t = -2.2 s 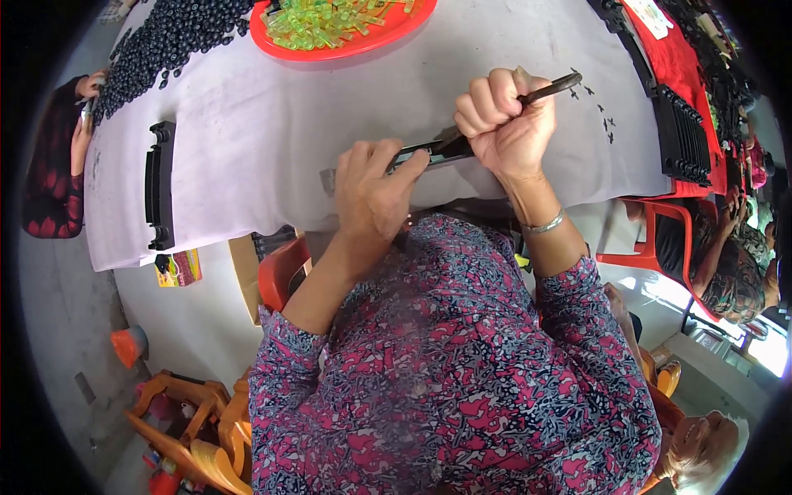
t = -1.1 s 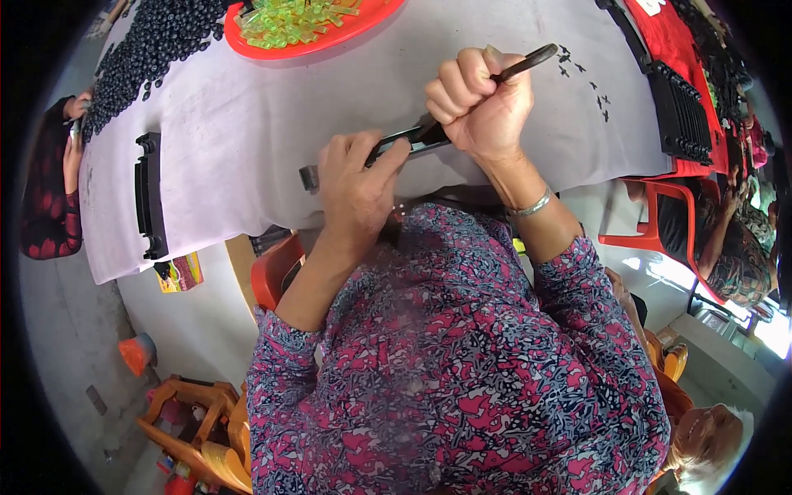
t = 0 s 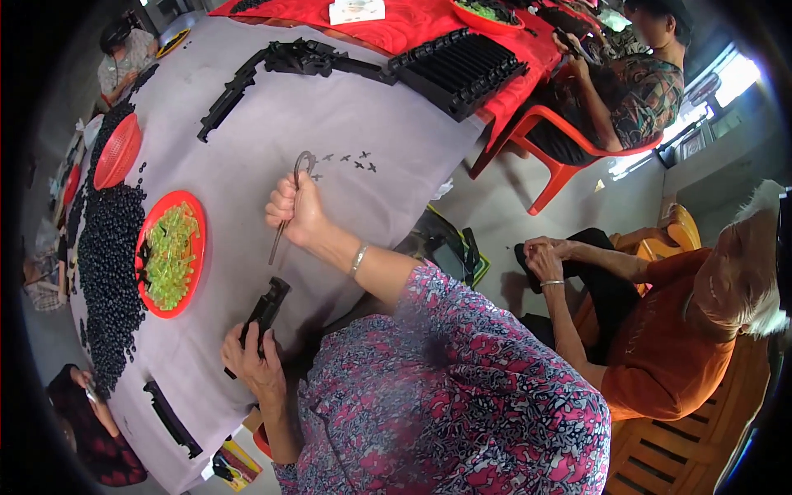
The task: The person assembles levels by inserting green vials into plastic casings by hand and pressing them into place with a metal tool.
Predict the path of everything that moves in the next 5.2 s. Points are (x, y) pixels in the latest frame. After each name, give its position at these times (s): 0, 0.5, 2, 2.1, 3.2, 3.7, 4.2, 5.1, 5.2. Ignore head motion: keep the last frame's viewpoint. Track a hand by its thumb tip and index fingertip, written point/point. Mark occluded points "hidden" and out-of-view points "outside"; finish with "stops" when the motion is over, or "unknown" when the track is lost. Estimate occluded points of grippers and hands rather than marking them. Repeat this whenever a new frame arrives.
metal rod tool with loop handle: (290, 208) (289, 213) (279, 218) (278, 217) (297, 211) (270, 242) (265, 247) stops
left hand: (266, 334)/(253, 324) (262, 329)/(249, 317) (239, 338)/(212, 322) (234, 337)/(207, 326) (249, 344)/(235, 323) (263, 330)/(246, 315) (266, 329)/(258, 314) stops
right hand: (291, 170)/(294, 194) (287, 175)/(294, 197) (279, 175)/(286, 200) (274, 180)/(281, 204) (285, 172)/(302, 194) (245, 205)/(269, 237) (238, 221)/(262, 250) stops

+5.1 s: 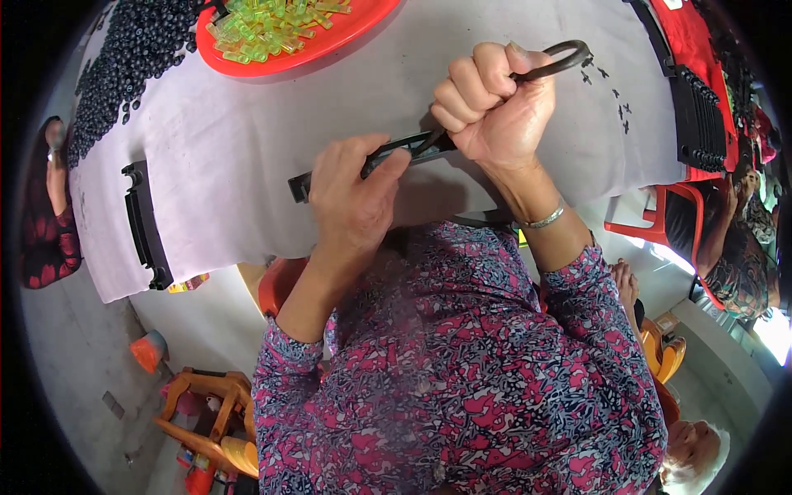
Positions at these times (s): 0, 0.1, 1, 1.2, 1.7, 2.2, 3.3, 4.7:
metal rod tool with loop handle: (499, 92) (497, 87) (506, 67) (504, 69) stops
black plastic level casing: (381, 156) (382, 154) (388, 152) (388, 157) (382, 162) (388, 157) (401, 153) (155, 207)
left hand: (391, 168)/(402, 152) (391, 166)/(400, 151) (367, 177)/(354, 148) (374, 181)/(360, 154) (375, 181)/(362, 154) (356, 185)/(345, 153) (365, 178)/(360, 151) (173, 234)/(145, 243)
right hand: (516, 40)/(508, 96) (515, 38)/(505, 93) (478, 25)/(496, 45) (488, 36)/(503, 29) (437, 161)/(448, 131) (391, 188)/(414, 147) (382, 198)/(382, 188) (411, 157)/(408, 149)

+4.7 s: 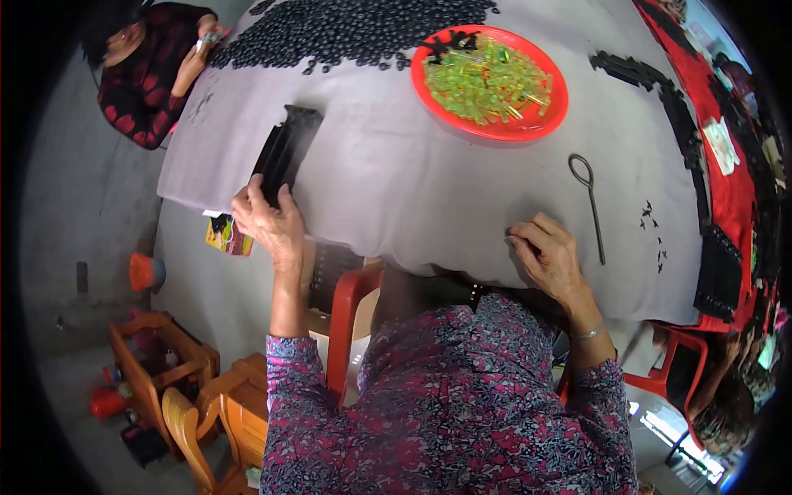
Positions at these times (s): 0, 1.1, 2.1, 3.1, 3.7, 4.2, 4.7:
black plastic level casing: (620, 73) (620, 73) (595, 124) (542, 194) (516, 227) (552, 212) (511, 231)
black plastic level casing: (625, 64) (625, 64) (604, 104) (599, 110) stops
left hand: (285, 188)/(259, 174) (431, 200)/(431, 183) (436, 206)/(440, 188) (506, 239)/(503, 184) (476, 239)/(488, 209) (505, 254)/(505, 199) (503, 261)/(513, 214)
right hand: (516, 240)/(517, 234) (631, 124)/(644, 106) (587, 146)/(572, 115) (562, 187)/(561, 176) (576, 221)/(576, 213) (509, 235)/(520, 209) (532, 246)/(529, 235)

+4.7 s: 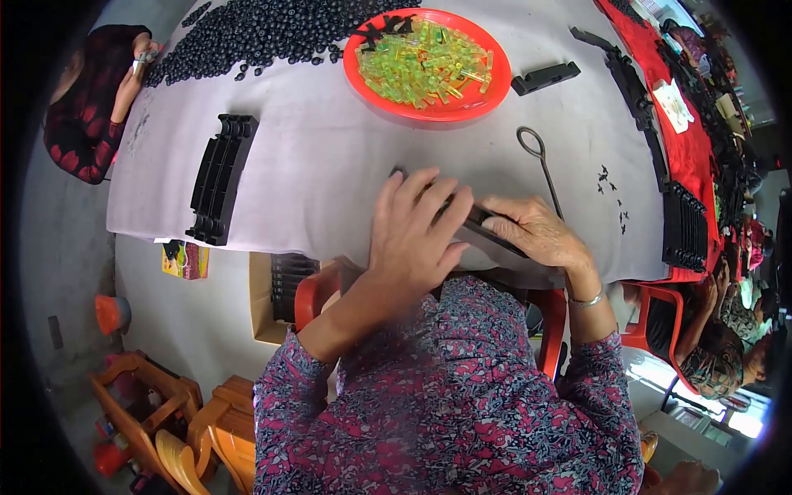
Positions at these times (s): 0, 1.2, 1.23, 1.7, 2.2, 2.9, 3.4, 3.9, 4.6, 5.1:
black plastic level casing: (464, 213) (462, 218) (463, 218) (463, 218) (473, 229) stops
green vial: hidden hidden hidden (418, 86) (485, 222) (479, 226) (475, 229) (473, 229) hidden hidden
left hand: (461, 244)/(464, 195) (447, 230)/(449, 203) (448, 230)/(449, 203) (448, 231)/(449, 204) (457, 240)/(458, 213) stops
right hand: (489, 225)/(483, 213) (416, 97)/(423, 88) (415, 95)/(422, 86) (416, 87)/(421, 89) (501, 229)/(495, 215) (498, 223)/(499, 217) (502, 227)/(504, 218) (487, 255)/(490, 230) (480, 249)/(467, 233) (497, 246)/(476, 235)

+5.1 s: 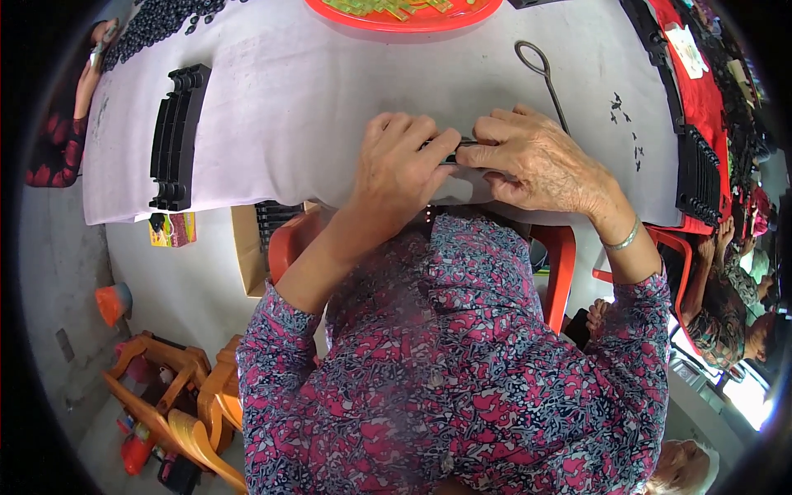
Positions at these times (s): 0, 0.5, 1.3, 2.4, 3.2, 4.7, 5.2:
black plastic level casing: (460, 152) (468, 154) (473, 80) (462, 55) (447, 130) (461, 141) (460, 141)
green vial: hidden (471, 156) hidden (472, 84) (558, 103) (473, 136) (465, 139)
left hand: (449, 168)/(454, 137) (444, 168)/(448, 142) (439, 98)/(455, 63) (404, 84)/(407, 44) (424, 131)/(423, 118) (460, 142)/(460, 129) (456, 137)/(455, 125)
right hand: (496, 175)/(470, 162) (518, 152)/(511, 135) (513, 92)/(511, 70) (549, 29)/(529, 17) (567, 113)/(560, 102) (494, 132)/(503, 126) (488, 162)/(477, 139)

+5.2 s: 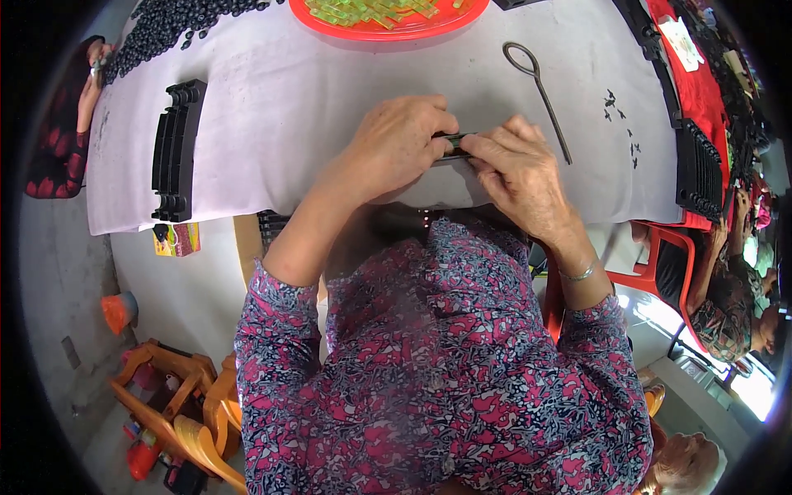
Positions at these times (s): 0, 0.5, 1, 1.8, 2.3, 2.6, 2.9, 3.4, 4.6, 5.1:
small black plastic clip: hidden hidden hidden hidden hidden hidden hidden hidden (420, 5) (450, 90)
left hand: (447, 142)/(446, 130) (426, 167)/(426, 120) (427, 166)/(432, 129) (421, 170)/(425, 137) (420, 172)/(426, 135) (421, 170)/(426, 135) (423, 177)/(424, 138) (419, 146)/(410, 115) (372, 101)/(376, 93) (432, 84)/(438, 70)
right hand: (480, 166)/(467, 143) (472, 170)/(465, 147) (452, 174)/(454, 164) (484, 167)/(487, 127) (465, 178)/(461, 145) (467, 171)/(461, 136) (472, 173)/(468, 135) (433, 2)/outside (438, 0)/outside (471, 98)/(453, 75)

